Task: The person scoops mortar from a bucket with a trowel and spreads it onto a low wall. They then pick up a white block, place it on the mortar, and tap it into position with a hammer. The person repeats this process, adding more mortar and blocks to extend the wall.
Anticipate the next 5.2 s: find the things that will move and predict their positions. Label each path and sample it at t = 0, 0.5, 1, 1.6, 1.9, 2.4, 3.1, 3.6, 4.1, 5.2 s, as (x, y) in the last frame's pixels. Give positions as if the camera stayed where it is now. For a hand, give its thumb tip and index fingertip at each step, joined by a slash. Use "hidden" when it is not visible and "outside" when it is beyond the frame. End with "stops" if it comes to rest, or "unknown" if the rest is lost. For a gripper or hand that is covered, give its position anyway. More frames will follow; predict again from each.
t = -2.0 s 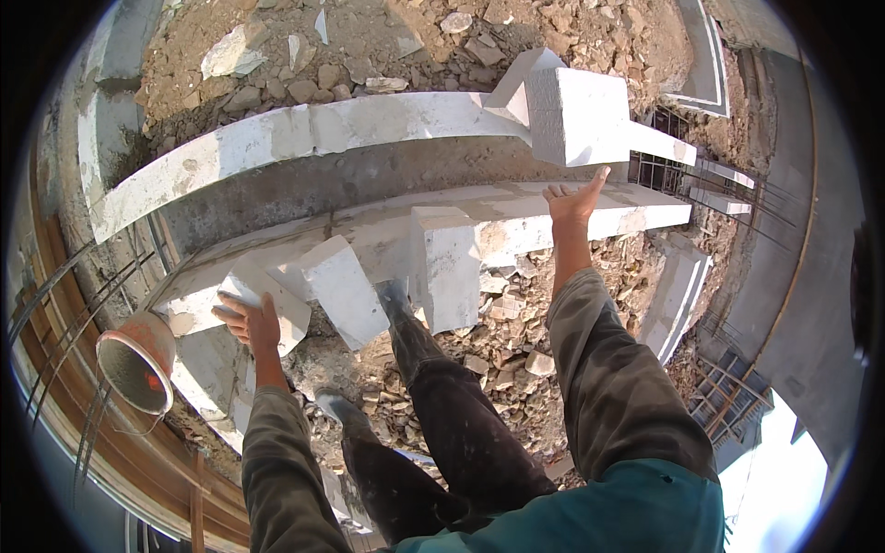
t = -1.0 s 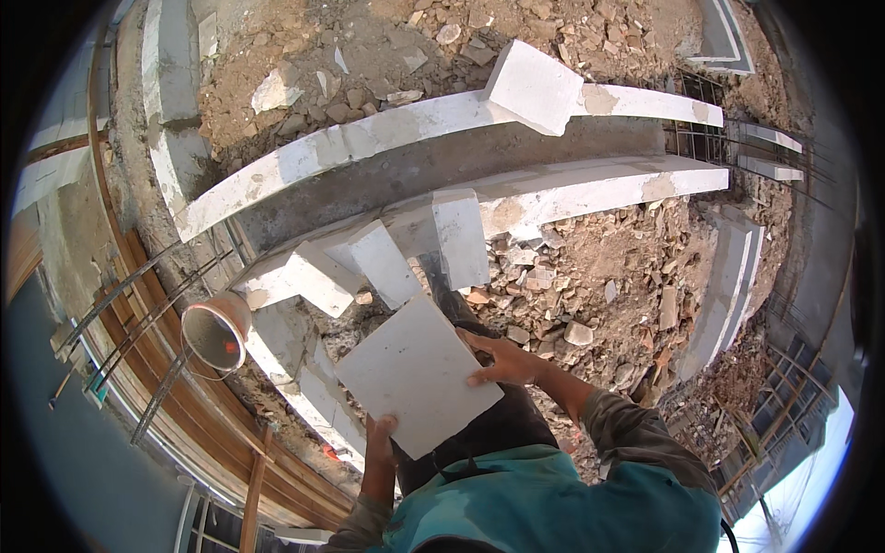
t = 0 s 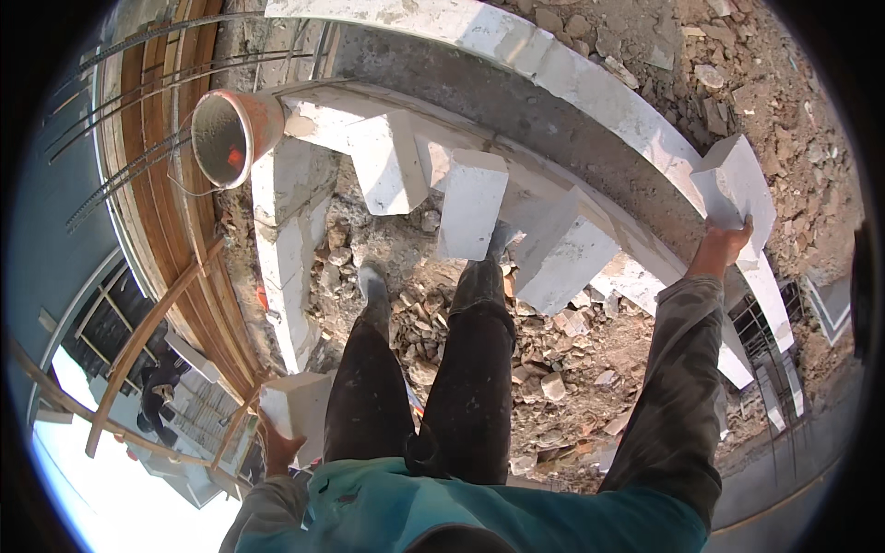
white square-cut block: (297, 412) (355, 434) (390, 433) (372, 445) (365, 455) (364, 487) (389, 482) (379, 461) (343, 438) (393, 436)
white block offcut: (733, 187) (766, 305) (359, 315) (230, 334) (221, 348) (228, 385) (305, 436) (356, 429) (395, 409) (427, 414)
hand saw with orange handle: hidden (438, 359) (438, 359) (438, 359) (438, 359) (438, 359) (438, 359) (438, 359) (438, 359) (381, 390)
left hand: (302, 437)/(254, 405) (378, 452)/(333, 438) (410, 450)/(388, 448) (375, 450)/(385, 459) (366, 469)/(385, 461) (374, 507)/(378, 494) (391, 504)/(399, 487) (364, 474)/(375, 462) (324, 456)/(333, 440) (373, 451)/(387, 436)
right hand: (748, 216)/(730, 230) (779, 320)/(854, 292) (396, 382)/(261, 309) (228, 390)/(184, 348) (222, 398)/(194, 361) (220, 412)/(212, 410) (292, 451)/(295, 461) (334, 441)/(346, 456) (386, 433)/(393, 445) (357, 423)/(356, 423)

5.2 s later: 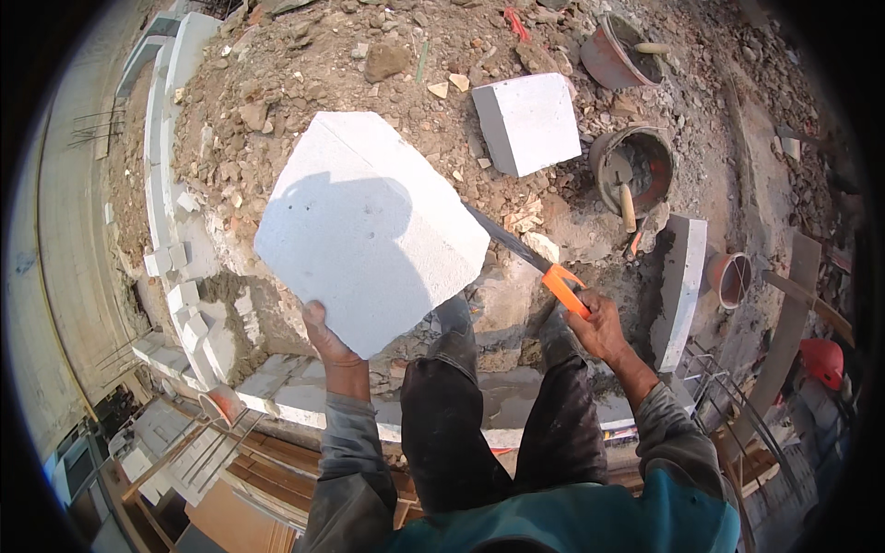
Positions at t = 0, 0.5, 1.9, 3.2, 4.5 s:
white square-cut block: (371, 232) (521, 98) (563, 105) (569, 116) (569, 116)
hand saw with orange handle: (526, 254) (604, 173) (590, 166) (605, 75) (616, 102)
left hand: (312, 304)/(322, 264) (469, 101)/(453, 89) (518, 105)/(517, 59) (521, 106)/(523, 61) (507, 84)/(504, 47)
right hand: (569, 314)/(579, 314) (610, 308)/(616, 305) (587, 240)/(589, 233) (576, 122)/(574, 109) (589, 438)/(593, 453)

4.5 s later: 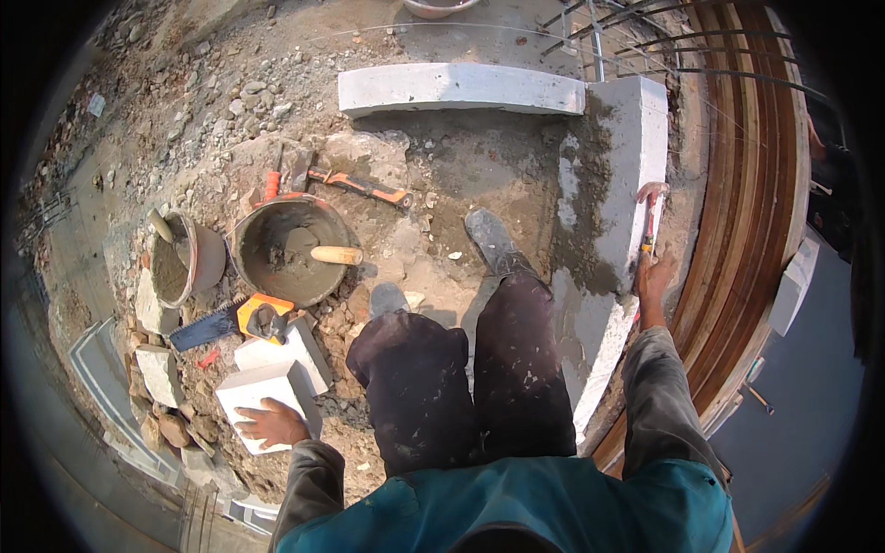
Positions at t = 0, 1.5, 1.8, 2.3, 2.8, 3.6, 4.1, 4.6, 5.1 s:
pale pink mortar bucket: (185, 259) (172, 188) (337, 194) (418, 193) (398, 170) (377, 169) (372, 170) (389, 176) (393, 186)
wooden-handled trowel: (166, 232) (200, 124) (387, 150) (463, 195) (597, 172) (612, 137) (584, 162) (441, 161) (440, 172)
left hand: (260, 400)/(235, 409) (131, 245)/(127, 247) (264, 216)/(257, 203) (372, 194)/(369, 188) (351, 176)/(346, 175) (325, 185)/(321, 185) (325, 180)/(322, 177) (357, 180)/(355, 177) (384, 192)/(381, 187)
right hand: (645, 253)/(668, 246) (578, 259)/(615, 238) (433, 200)/(425, 166) (491, 258)/(494, 229) (577, 205)/(594, 197) (585, 158)/(607, 154) (551, 195)/(564, 187) (492, 188)/(485, 168) (456, 196)/(450, 182)

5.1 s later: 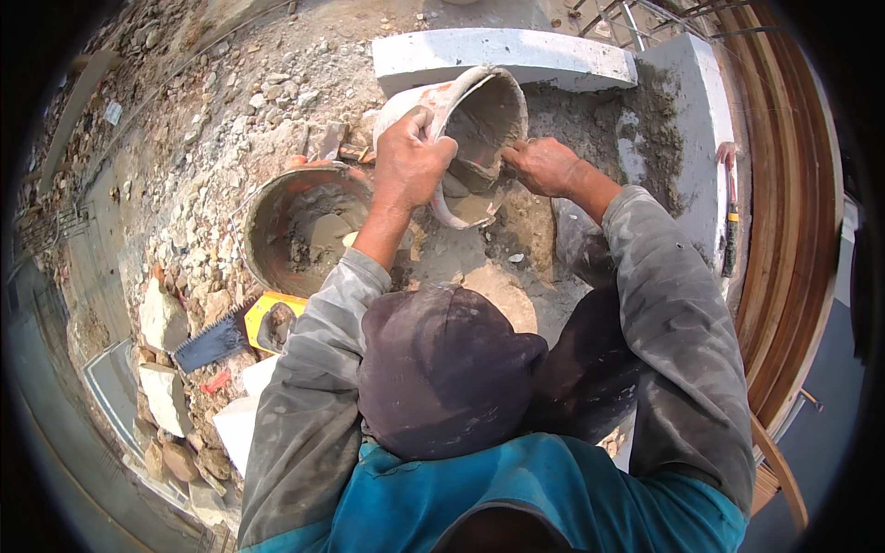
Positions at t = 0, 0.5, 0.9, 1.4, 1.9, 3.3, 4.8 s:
pale pink mortar bucket: (454, 141) (461, 125) (450, 121) (444, 120) (444, 120) (453, 132) (429, 115)
wooden-handled trowel: (498, 149) (483, 179) (625, 109) (669, 85) (664, 74) (460, 179) (569, 93)
left hand: (446, 140)/(440, 139) (412, 101)/(414, 115) (381, 108)/(383, 121) (374, 113)/(377, 125) (374, 115)/(378, 122) (434, 125)/(419, 139) (357, 112)/(361, 130)
right hand: (523, 171)/(514, 155) (514, 218)/(508, 198) (613, 150)/(615, 138) (669, 97)/(663, 98) (655, 81)/(653, 87) (494, 197)/(480, 168) (577, 104)/(576, 113)

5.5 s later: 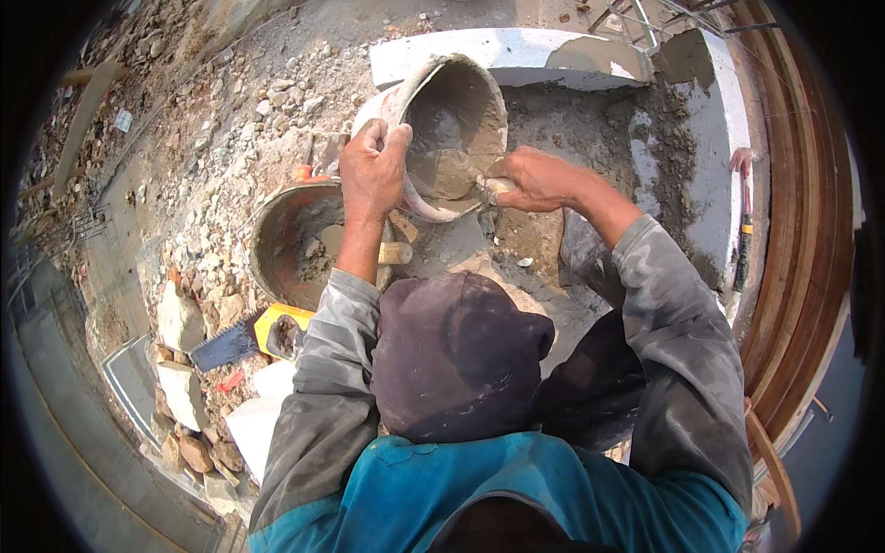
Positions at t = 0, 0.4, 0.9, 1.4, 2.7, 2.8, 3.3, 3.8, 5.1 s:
pale pink mortar bucket: (436, 138) (419, 127) (409, 129) (407, 128) (411, 119) (401, 117) (208, 208) (213, 259) (216, 270)
wooden-handled trowel: (467, 177) (582, 94) (642, 77) (643, 86) (586, 118) (551, 95) (174, 221) hidden (147, 314)
left hand: (403, 128)/(396, 146) (346, 129)/(355, 145) (326, 134)/(337, 148) (328, 139)/(339, 150) (353, 134)/(351, 144) (349, 131)/(346, 138) (140, 267)/(148, 261) (194, 285)/(205, 282) (214, 295)/(210, 290)
right hand: (500, 198)/(494, 183) (618, 140)/(614, 122) (638, 91)/(641, 101) (646, 101)/(642, 114) (597, 145)/(596, 147) (581, 136)/(581, 127) (533, 39)/outside (570, 121)/(566, 80) (543, 141)/(541, 113)

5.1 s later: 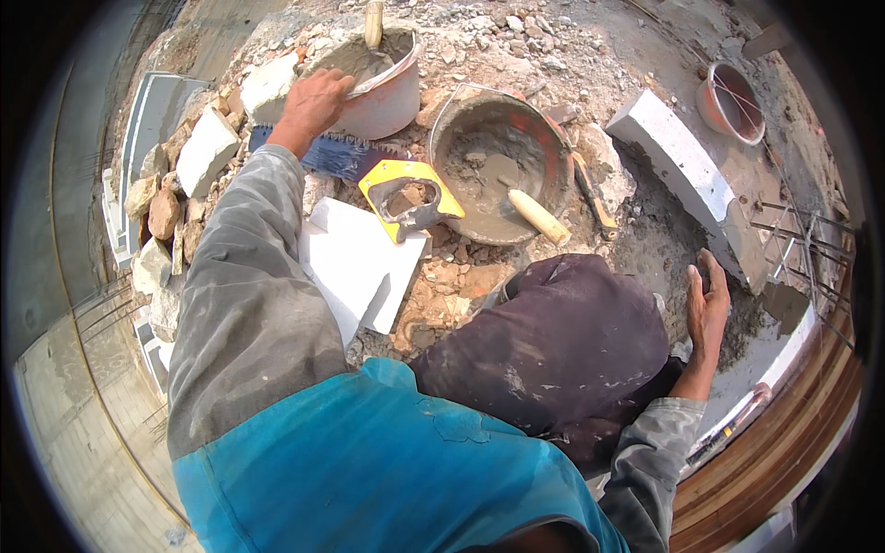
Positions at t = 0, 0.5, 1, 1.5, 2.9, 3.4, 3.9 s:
white square-cut block: (339, 276) (339, 276) (339, 276) (339, 276) (301, 298) (593, 123) (711, 203)
pale pink mortar bucket: (365, 83) (380, 80) (292, 112) (183, 284) (192, 281) hidden hidden
wooden-handled trowel: (373, 35) (373, 35) (213, 185) (165, 270) (191, 251) hidden hidden
left hand: (343, 98)/(343, 91) (366, 103)/(370, 74) (227, 127)/(228, 103) (201, 305)/(192, 302) (273, 354)/(233, 311) (629, 320)/outside (809, 276)/(796, 196)
right hand: (693, 269)/(704, 252) (676, 251)/(686, 234) (683, 233)/(689, 223) (662, 211)/(667, 198) (688, 196)/(691, 179) (684, 266)/(680, 193) (754, 286)/(735, 240)

